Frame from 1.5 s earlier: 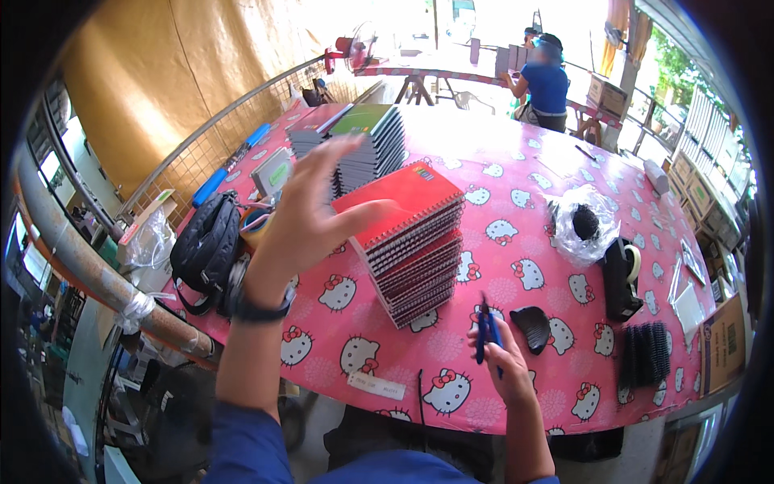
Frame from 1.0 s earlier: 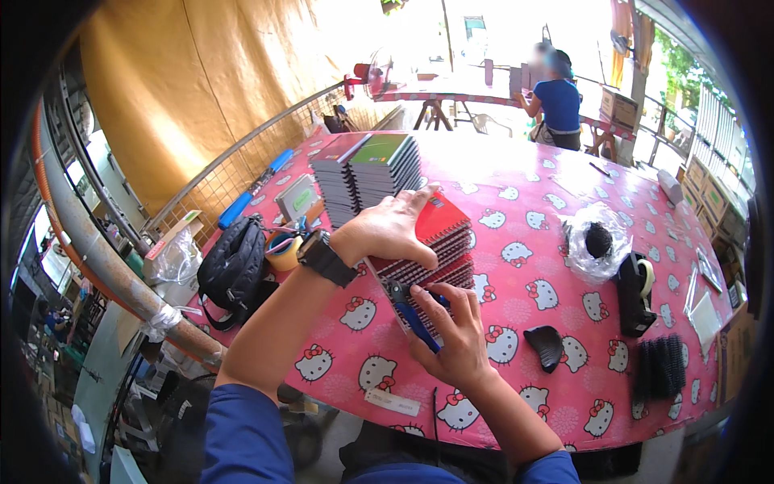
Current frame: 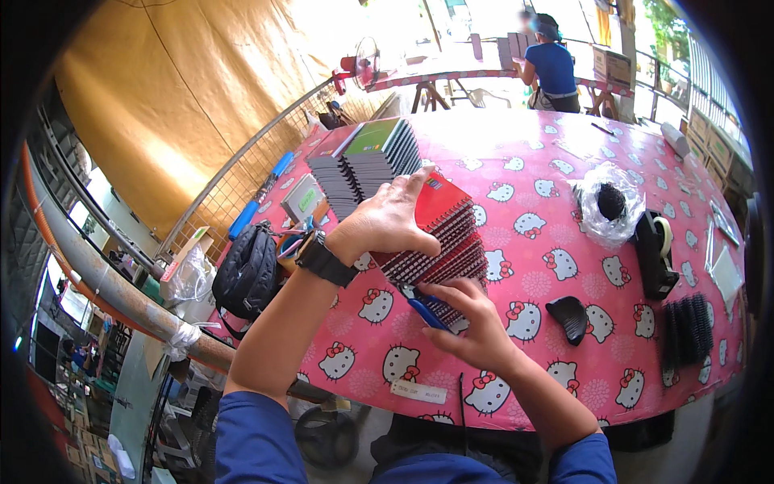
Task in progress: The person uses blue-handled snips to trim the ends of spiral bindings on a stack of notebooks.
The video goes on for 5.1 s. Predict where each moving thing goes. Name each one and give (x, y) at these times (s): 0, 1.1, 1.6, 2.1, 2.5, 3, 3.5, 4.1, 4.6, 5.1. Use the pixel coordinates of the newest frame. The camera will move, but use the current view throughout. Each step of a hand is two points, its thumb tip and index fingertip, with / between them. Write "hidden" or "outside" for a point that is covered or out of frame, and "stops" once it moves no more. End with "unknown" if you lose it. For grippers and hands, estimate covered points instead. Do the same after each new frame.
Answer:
blue-handled snips: (424, 307) (430, 316) (430, 312) (434, 318) (445, 325) (437, 320) (433, 319) (432, 320) (430, 333) (437, 328)
right hand: (430, 329)/(422, 288) (436, 332)/(432, 296) (437, 332)/(433, 298) (437, 336)/(437, 299) (447, 333)/(432, 320) (442, 340)/(438, 306) (434, 348)/(432, 311) (436, 347)/(435, 312) (434, 351)/(429, 323) (438, 350)/(436, 321)

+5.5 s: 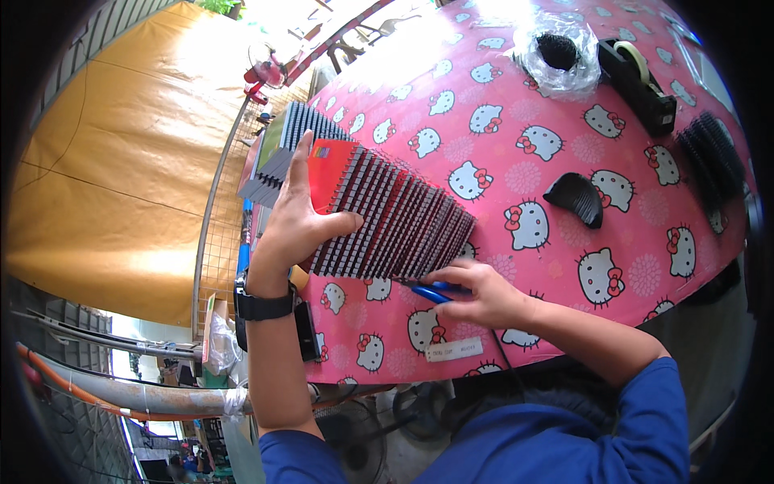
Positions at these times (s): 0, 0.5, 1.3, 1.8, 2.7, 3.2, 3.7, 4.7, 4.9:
blue-handled snips: (433, 290) (434, 288) (442, 281) (444, 284) (450, 286) (452, 290) (450, 283) (460, 287) (456, 287)
right hand: (440, 305)/(427, 288) (446, 307)/(432, 279) (454, 298)/(441, 271) (455, 305)/(440, 274) (457, 305)/(443, 283) (457, 294)/(447, 288) (463, 301)/(447, 273) stops

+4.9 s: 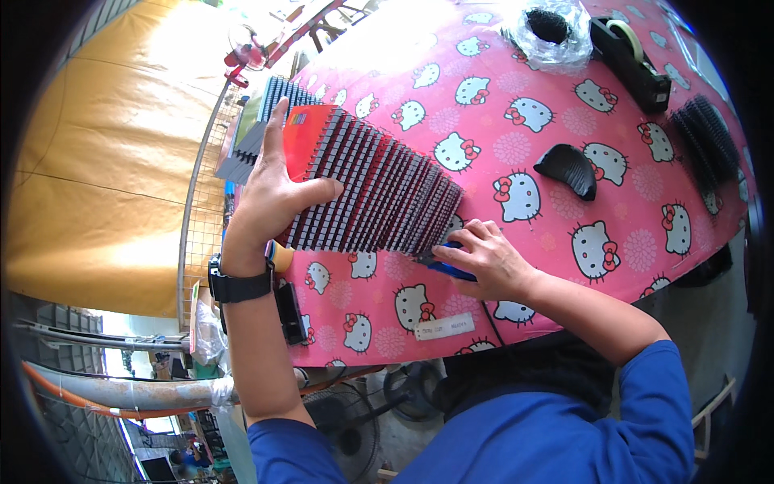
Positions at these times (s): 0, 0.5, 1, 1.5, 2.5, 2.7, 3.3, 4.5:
blue-handled snips: (445, 263) (455, 266) (448, 260) (449, 266) (454, 263) (458, 263) (458, 266) (517, 272)
left hand: (333, 188)/(281, 104) (340, 180)/(283, 102) (349, 117)/(312, 89) (354, 122)/(319, 93) stops
right hand: (458, 280)/(439, 252) (452, 269)/(441, 262) (458, 276)/(441, 248) (462, 282)/(446, 255) (470, 278)/(448, 252) (473, 277)/(451, 253) (472, 283)/(457, 254) (521, 288)/(515, 270)

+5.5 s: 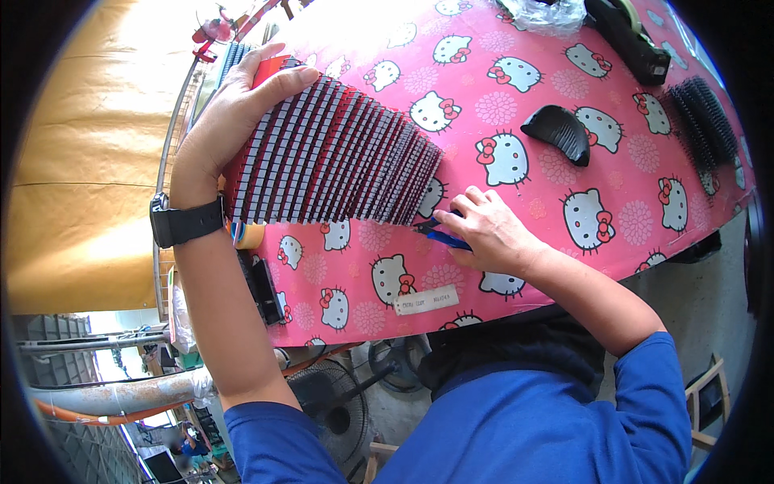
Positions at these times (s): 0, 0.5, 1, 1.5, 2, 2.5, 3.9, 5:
blue-handled snips: (444, 232) (445, 227) (441, 226) (438, 234) (447, 225) (534, 174) (549, 176) (549, 176)
stack of red spiral notebooks: (324, 152) (324, 152) (324, 152) (324, 152) (324, 152) (324, 152) (375, 133) (333, 144)
left hand: (308, 73)/(279, 54) (312, 72)/(279, 50) (310, 75)/(277, 52) (297, 68)/(285, 51) (311, 70)/(293, 53) (126, 134)/(172, 88) (377, 214)/(372, 198) (221, 209)/(246, 151)
right hand: (457, 249)/(442, 217) (440, 230)/(442, 227) (458, 243)/(442, 210) (457, 242)/(441, 219) (435, 225)/(443, 226) (538, 200)/(537, 156) (462, 173)/(451, 167) (389, 121)/(405, 50)

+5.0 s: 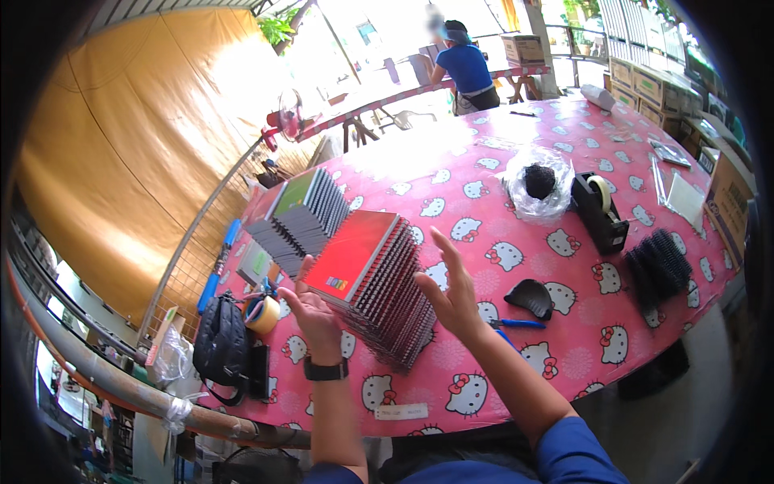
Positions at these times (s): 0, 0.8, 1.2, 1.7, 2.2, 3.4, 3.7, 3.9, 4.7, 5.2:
blue-handled snips: (508, 329) (505, 329) (508, 332) (466, 324) (388, 318) (395, 322) (392, 327) (401, 322) (394, 329) (395, 333)
left hand: (274, 293)/(304, 261) (306, 328)/(304, 315) (317, 357)/(320, 351) (359, 313)/(337, 324) (350, 322)/(337, 319) (348, 335)/(339, 329) (348, 334)/(340, 330) (330, 335)/(327, 332) (356, 337)/(348, 323) (344, 335)/(347, 327)
right hand: (413, 282)/(435, 238) (483, 339)/(491, 304) (506, 357)/(509, 322) (488, 334)/(452, 307) (408, 332)/(410, 297) (413, 334)/(416, 299) (414, 339)/(415, 311) (417, 336)/(421, 304) (410, 343)/(418, 314) (414, 340)/(418, 316)

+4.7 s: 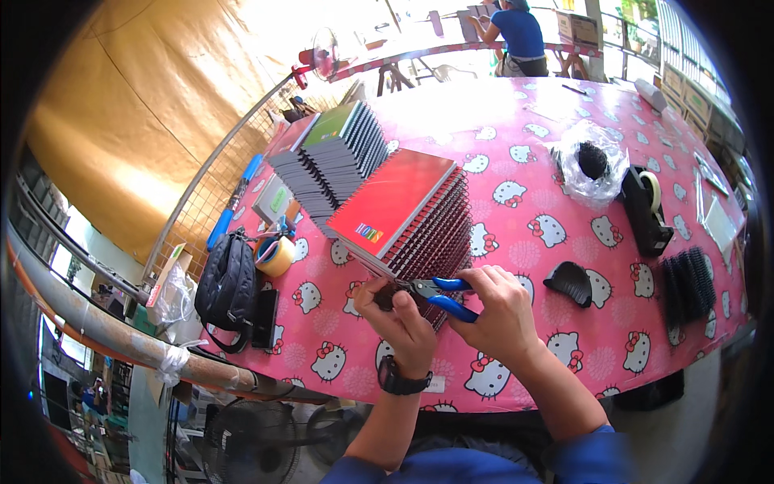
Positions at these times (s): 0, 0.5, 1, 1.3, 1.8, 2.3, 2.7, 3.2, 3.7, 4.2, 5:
blue-handled snips: (438, 294) (437, 299) (442, 301) (447, 304) (449, 307) (458, 305) (447, 309) (450, 313) (452, 313) (450, 323) (452, 324)
left hand: (391, 297)/(381, 278) (378, 292)/(379, 282) (370, 291)/(378, 283) (370, 289)/(375, 282) (370, 286)/(375, 282) (341, 281)/(360, 287) (382, 313)/(393, 299) (390, 302)/(401, 305) (386, 299)/(400, 300) (387, 303)/(400, 291) (378, 304)/(396, 299)
right hand: (448, 310)/(462, 279) (452, 307)/(463, 280) (458, 315)/(466, 274) (456, 322)/(465, 293) (459, 324)/(467, 291) (468, 322)/(474, 291) (458, 323)/(465, 292) (462, 320)/(470, 298) (464, 323)/(472, 300) (460, 330)/(470, 309) (466, 338)/(475, 319)

